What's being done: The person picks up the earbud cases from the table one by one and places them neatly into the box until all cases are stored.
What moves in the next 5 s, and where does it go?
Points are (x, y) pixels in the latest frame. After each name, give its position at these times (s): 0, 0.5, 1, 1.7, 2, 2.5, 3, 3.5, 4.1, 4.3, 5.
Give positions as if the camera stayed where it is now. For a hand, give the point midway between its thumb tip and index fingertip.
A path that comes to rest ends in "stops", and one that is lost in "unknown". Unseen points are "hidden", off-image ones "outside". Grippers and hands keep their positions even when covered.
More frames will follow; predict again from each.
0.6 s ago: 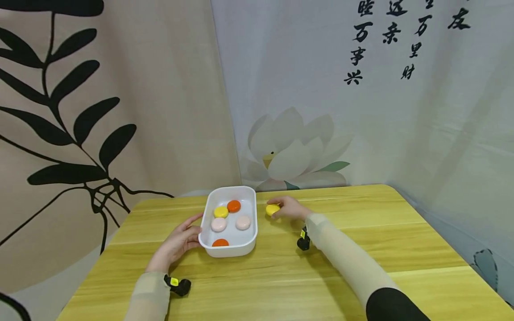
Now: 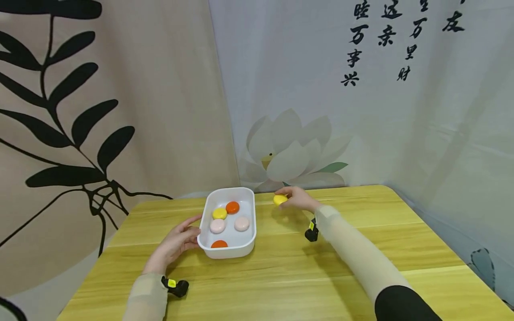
yellow earbud case: (280, 200) (285, 194) (285, 192) (289, 188) (289, 185) (286, 186) (285, 184) (279, 181) (269, 178) (265, 177) (255, 178)
right hand: (272, 201) (276, 195) (277, 193) (281, 188) (280, 186) (278, 186) (277, 184) (271, 181) (261, 179) (257, 177) (248, 178)

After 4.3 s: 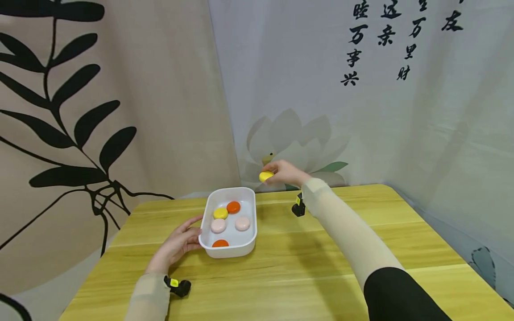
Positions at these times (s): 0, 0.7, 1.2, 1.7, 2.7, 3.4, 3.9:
yellow earbud case: (266, 177) (256, 177) (246, 183) (236, 190) (227, 200) (229, 210) (228, 222)
right hand: (258, 177) (249, 178) (238, 184) (228, 191) (220, 200) (223, 210) (226, 212)

